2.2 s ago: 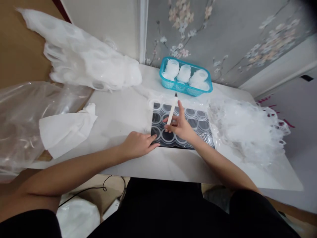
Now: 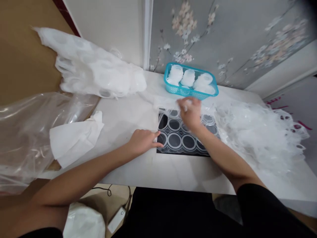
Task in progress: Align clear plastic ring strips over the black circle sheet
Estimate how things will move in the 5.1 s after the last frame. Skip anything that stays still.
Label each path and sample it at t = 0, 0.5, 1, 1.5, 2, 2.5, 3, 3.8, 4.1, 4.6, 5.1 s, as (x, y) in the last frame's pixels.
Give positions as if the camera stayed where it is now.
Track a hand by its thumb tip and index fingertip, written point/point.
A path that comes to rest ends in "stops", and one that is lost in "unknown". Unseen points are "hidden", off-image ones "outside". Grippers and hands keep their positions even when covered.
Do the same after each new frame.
white pen-shaped craft knife: (186, 106) (195, 124) (219, 106) (205, 128) (215, 111) (217, 130) (254, 119) (281, 121) (249, 152) (242, 150) (283, 137)
left hand: (161, 147)/(158, 133) (173, 144)/(169, 130) (172, 146)/(168, 131) (186, 146)/(182, 132) (185, 148)/(179, 133) (200, 149)/(195, 133) (202, 151)/(192, 136) (211, 152)/(207, 135) (204, 150)/(210, 150) (201, 149)/(210, 148) (202, 151)/(212, 149)
right hand: (181, 106)/(175, 106) (179, 127)/(175, 128) (202, 109)/(195, 108) (192, 128)/(187, 129) (202, 121)/(196, 120) (206, 129)/(201, 131) (229, 120)/(223, 117) (251, 119)/(243, 115) (226, 150)/(219, 147) (226, 148)/(218, 147) (254, 131)/(247, 126)

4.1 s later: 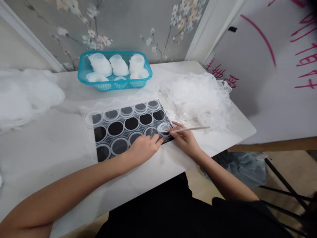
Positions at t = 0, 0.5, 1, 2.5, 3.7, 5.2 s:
white pen-shaped craft knife: (189, 129) (184, 129) (207, 104) (172, 139) (157, 141) (141, 148)
bunch of clear plastic oval cutouts: hidden hidden hidden (150, 138) (133, 145) (117, 153)
left hand: (154, 144)/(162, 140) (152, 144)/(162, 138) (154, 145)/(164, 137) (156, 157)/(152, 147) (142, 168)/(138, 155) (125, 171)/(126, 162)
right hand: (172, 135)/(167, 134) (171, 134)/(166, 135) (187, 107)/(182, 104) (157, 144)/(153, 144) (141, 149)/(137, 151) (125, 158)/(122, 158)

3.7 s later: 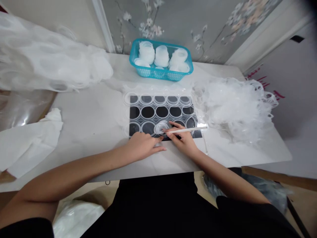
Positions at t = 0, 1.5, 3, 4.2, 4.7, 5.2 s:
white pen-shaped craft knife: (185, 130) (170, 132) (156, 119) (151, 124) (149, 152) (296, 71)
bunch of clear plastic oval cutouts: (161, 128) (147, 130) (134, 127) (129, 131) (129, 131) (238, 49)
left hand: (165, 150)/(160, 139) (150, 148)/(149, 142) (148, 156)/(139, 135) (149, 160)/(134, 140) (148, 159)/(135, 151) (145, 156)/(132, 148)
right hand: (168, 134)/(163, 134) (153, 137)/(149, 136) (141, 129)/(138, 130) (136, 135)/(132, 135) (137, 142)/(131, 142) (262, 51)/(251, 43)

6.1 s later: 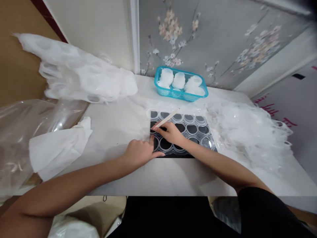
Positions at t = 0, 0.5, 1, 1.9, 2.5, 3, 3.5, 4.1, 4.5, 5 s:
white pen-shaped craft knife: (165, 119) (168, 121) (173, 122) (184, 124) (172, 130) (201, 124) (197, 129) (220, 121) (211, 128) (195, 134)
left hand: (162, 155)/(151, 135) (162, 151)/(151, 137) (158, 145)/(152, 137) (162, 146)/(159, 133) (163, 148)/(159, 134) (177, 149)/(172, 131) (182, 150)/(175, 135) (192, 151)/(180, 134) (200, 150)/(188, 136) (201, 149)/(187, 135)

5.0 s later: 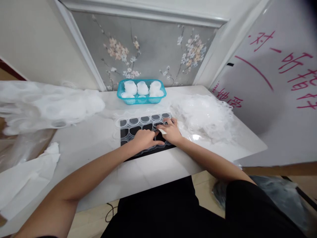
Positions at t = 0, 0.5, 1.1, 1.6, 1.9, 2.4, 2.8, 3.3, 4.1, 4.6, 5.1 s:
white pen-shaped craft knife: (162, 131) (183, 121) (181, 123) (194, 105) (174, 116) (164, 125) (184, 115) (185, 132) (181, 135) (181, 136) (182, 144)
thin clear plastic ring: hidden hidden hidden (172, 118) (153, 128) (157, 137) hidden hidden hidden hidden hidden
left hand: (165, 142)/(156, 134) (172, 141)/(166, 129) (173, 140)/(165, 132) (170, 136)/(165, 128) (152, 128)/(152, 120) (151, 133)/(154, 135) (167, 143)/(164, 141) (174, 155)/(169, 141) (174, 154)/(169, 141) (174, 155)/(169, 141) (175, 158)/(169, 141)
right hand: (163, 124)/(159, 124) (171, 126)/(169, 127) (170, 128)/(168, 129) (180, 106)/(178, 109) (162, 121)/(162, 121) (160, 131)/(158, 131) (172, 119)/(169, 119) (174, 136)/(173, 141) (174, 138)/(175, 144) (174, 138)/(173, 143) (175, 142)/(170, 138)

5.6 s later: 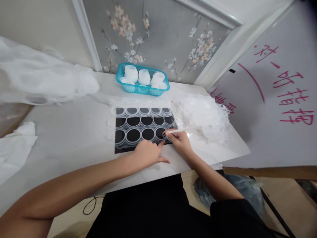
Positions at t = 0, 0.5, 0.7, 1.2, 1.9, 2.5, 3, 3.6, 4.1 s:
white pen-shaped craft knife: (177, 131) (189, 129) (197, 117) (186, 123) (174, 131) (177, 134) (177, 139) (189, 105) (162, 128)
thin clear plastic ring: (169, 134) (172, 132) (168, 125) (171, 126) hidden hidden hidden hidden hidden
left hand: (171, 163)/(164, 140) (168, 159)/(161, 141) (168, 157)/(161, 142) (164, 145)/(162, 139) (163, 151)/(158, 142) (165, 154)/(157, 143) (165, 154)/(159, 142) (164, 160)/(159, 142) (153, 163)/(145, 144)
right hand: (169, 132)/(166, 133) (173, 128)/(170, 129) (178, 122)/(176, 125) (176, 122)/(176, 122) (165, 134)/(163, 135) (164, 138)/(161, 139) (164, 142)/(160, 140) (171, 107)/(168, 110) (151, 138)/(149, 140)

